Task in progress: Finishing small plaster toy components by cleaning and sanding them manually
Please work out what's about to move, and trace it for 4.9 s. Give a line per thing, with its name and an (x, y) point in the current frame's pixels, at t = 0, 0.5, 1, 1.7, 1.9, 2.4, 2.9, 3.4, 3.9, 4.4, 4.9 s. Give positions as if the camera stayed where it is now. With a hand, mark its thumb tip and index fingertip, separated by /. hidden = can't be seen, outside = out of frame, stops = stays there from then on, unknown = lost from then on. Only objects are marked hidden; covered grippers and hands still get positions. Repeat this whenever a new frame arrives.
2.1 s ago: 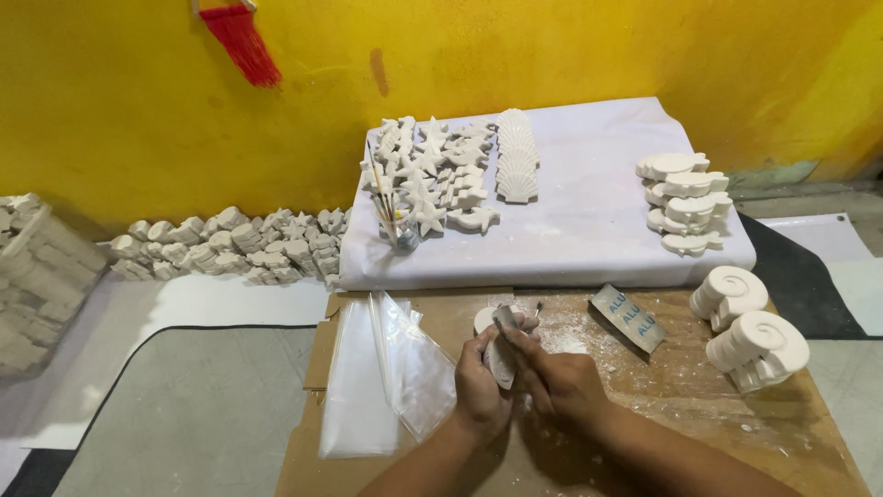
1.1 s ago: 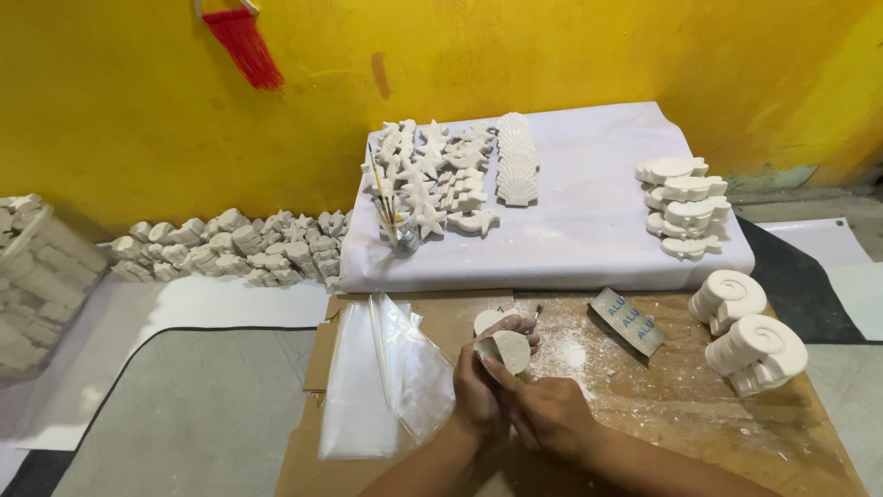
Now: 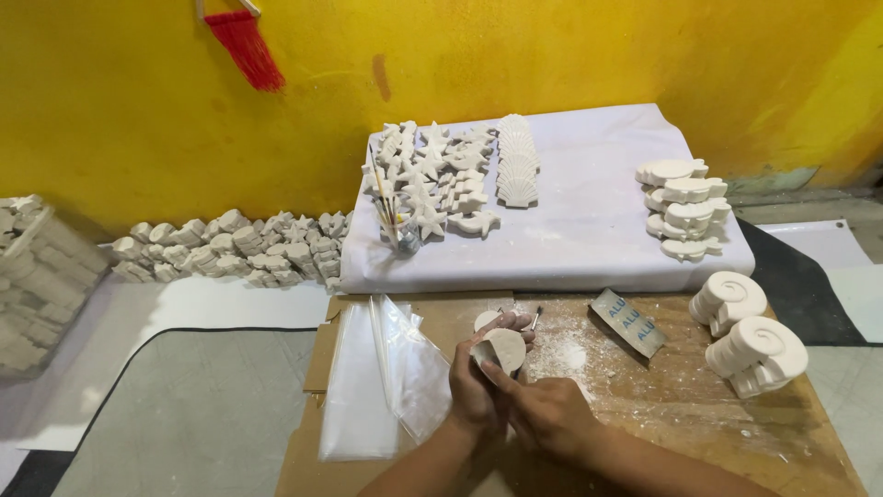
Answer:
folded gray sandpaper: (484, 356) (495, 341) (515, 314) (516, 322) (501, 350) (518, 328) (505, 356) (519, 334) (504, 362) (508, 347) (518, 326)
left hand: (477, 337)/(514, 317) (475, 337)/(510, 314) (479, 336)/(504, 313) (482, 334)/(511, 312) (478, 330)/(512, 310) (479, 332)/(502, 306) (472, 333)/(495, 304) (477, 333)/(495, 305) (471, 336)/(495, 302) (476, 335)/(497, 308) (483, 336)/(503, 308)
right hand: (506, 403)/(490, 367) (517, 382)/(504, 346) (524, 360)/(519, 324) (526, 360)/(522, 328) (513, 395)/(506, 355) (520, 365)/(518, 332) (513, 402)/(510, 357) (519, 377)/(518, 340) (512, 415)/(511, 366) (517, 394)/(514, 351) (520, 371)/(519, 333)

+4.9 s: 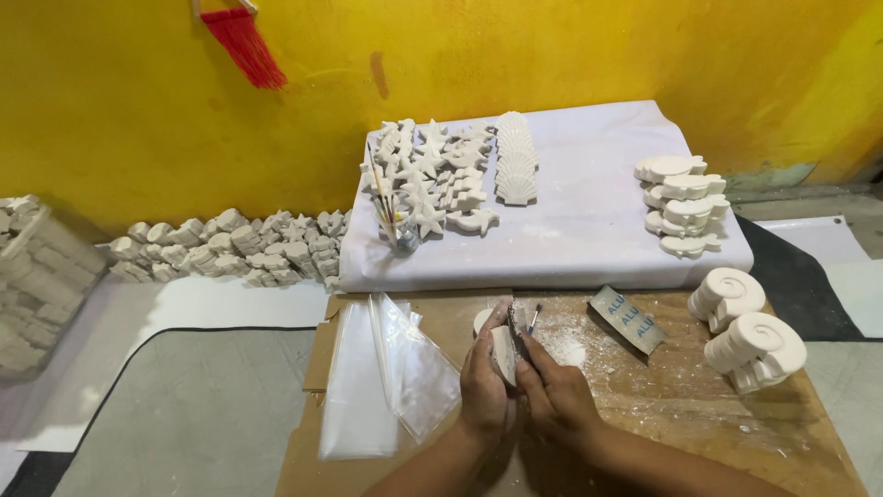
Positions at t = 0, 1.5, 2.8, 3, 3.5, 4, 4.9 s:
folded gray sandpaper: (517, 323) (515, 316) (502, 347) (517, 315) (507, 333) (510, 330) (518, 315)
right hand: (520, 368)/(518, 331) (525, 360)/(522, 319) (511, 395)/(505, 351) (525, 357)/(522, 319) (514, 384)/(513, 335) (518, 378)/(514, 336) (525, 360)/(522, 319)

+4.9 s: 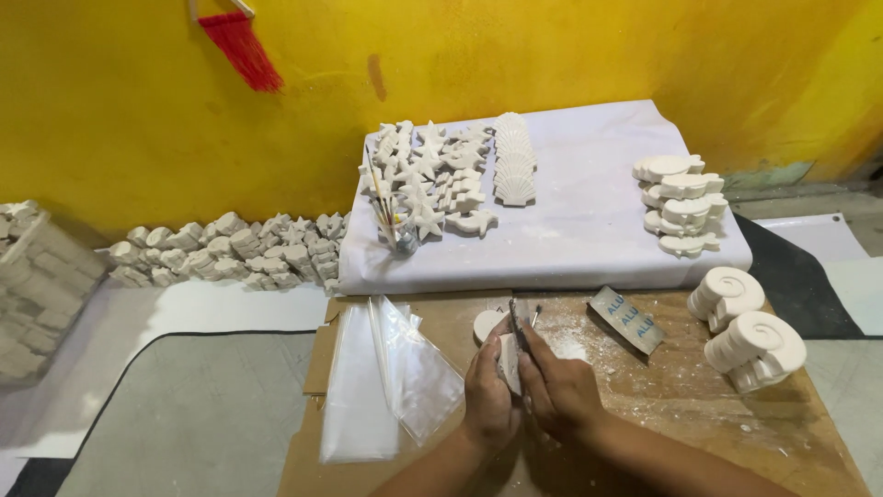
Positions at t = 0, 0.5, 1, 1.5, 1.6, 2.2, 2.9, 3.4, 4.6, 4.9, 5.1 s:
folded gray sandpaper: (519, 318) (497, 353) (507, 331) (519, 312) (505, 336) (517, 313) (503, 328) (521, 310) (506, 323) (518, 307) (493, 342)
left hand: (493, 342)/(515, 316) (484, 336)/(515, 310) (489, 336)/(516, 315) (494, 336)/(517, 317) (486, 336)/(519, 315) (495, 334)/(524, 332) (493, 332)/(520, 313) stops
right hand: (525, 363)/(522, 322) (509, 402)/(501, 356) (517, 374)/(507, 334) (525, 356)/(523, 316) (514, 383)/(508, 338) (526, 356)/(521, 319) (517, 373)/(507, 331) (525, 354)/(522, 314) (515, 367)/(509, 324) (527, 352)/(523, 314) (514, 393)/(501, 352)

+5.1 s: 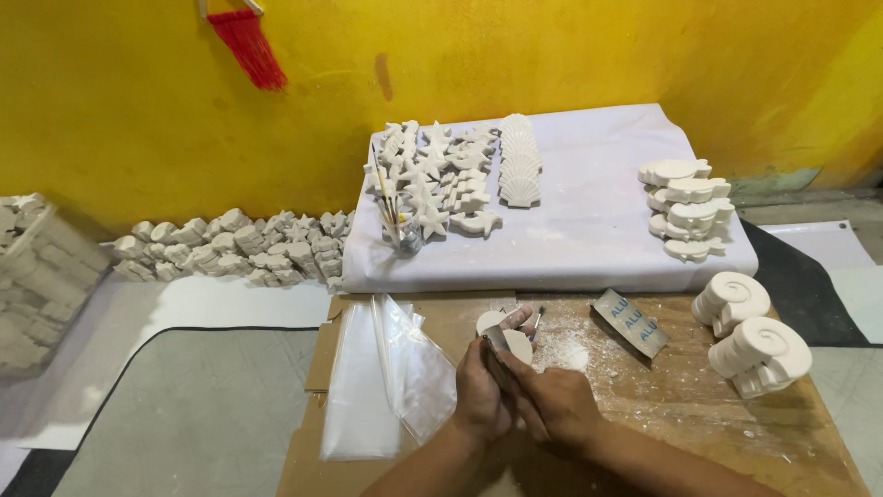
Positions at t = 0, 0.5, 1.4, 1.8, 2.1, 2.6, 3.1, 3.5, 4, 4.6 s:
white plaster toy piece: (516, 349) (505, 360) (520, 351) (521, 352) (511, 363) (514, 352) (493, 359) (497, 358) (504, 349) (495, 356)
folded gray sandpaper: (495, 342) (519, 310) (504, 331) (504, 334) (525, 307) (494, 347) (502, 330) (513, 320) (487, 356) (512, 321)
left hand: (484, 332)/(523, 313) (488, 333)/(516, 316) (493, 329)/(529, 313) (494, 334)/(529, 320) (499, 335)/(525, 319) (484, 335)/(518, 312) (477, 331)/(507, 312) (483, 329)/(505, 314) (479, 331)/(508, 310) (478, 331)/(503, 307)
right hand: (516, 393)/(503, 352) (528, 355)/(523, 318) (512, 380)/(506, 336) (516, 386)/(508, 340) (533, 351)/(530, 312) (515, 403)/(502, 359) (522, 378)/(507, 339) (526, 367)/(517, 327) (512, 413)/(492, 369) (523, 377)/(514, 334)

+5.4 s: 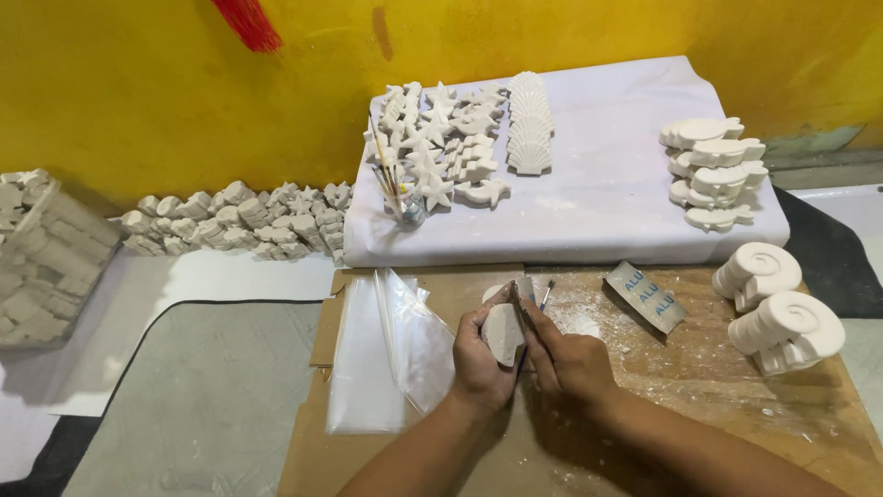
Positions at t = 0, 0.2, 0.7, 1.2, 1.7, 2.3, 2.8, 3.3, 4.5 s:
folded gray sandpaper: (523, 294) (491, 328) (521, 296) (522, 303) (503, 330) (534, 288) (501, 332) (510, 314) (525, 289)
right hand: (528, 343)/(527, 298) (515, 381)/(500, 339) (528, 344)/(526, 303) (521, 355)/(522, 310) (511, 378)/(507, 332) (533, 334)/(536, 292) (509, 383)/(506, 335) (514, 364)/(511, 318) (532, 337)/(529, 298)

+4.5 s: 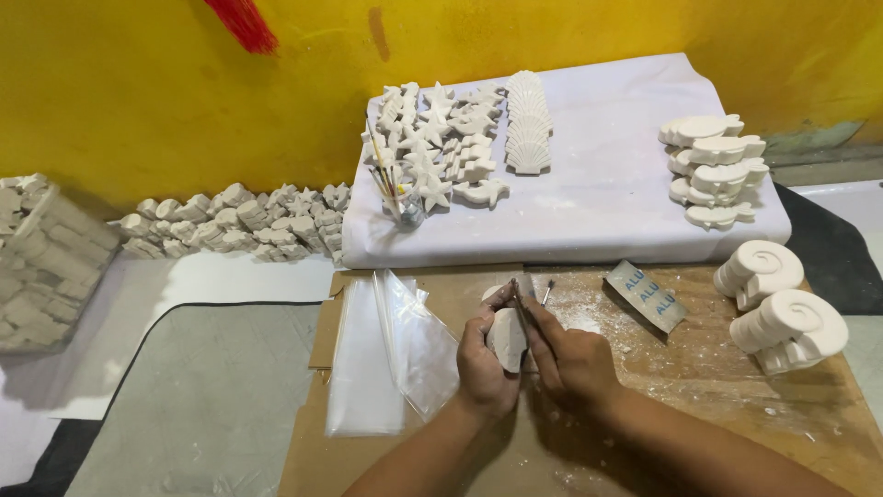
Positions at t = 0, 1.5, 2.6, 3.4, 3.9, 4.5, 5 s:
folded gray sandpaper: (523, 290) (501, 321) (509, 300) (518, 295) (495, 331) (523, 291) (510, 312)
right hand: (530, 338)/(527, 299) (524, 376)/(509, 335) (527, 354)/(516, 311) (532, 353)/(523, 308) (516, 388)/(499, 345) (531, 340)/(529, 296) (517, 372)/(515, 326)

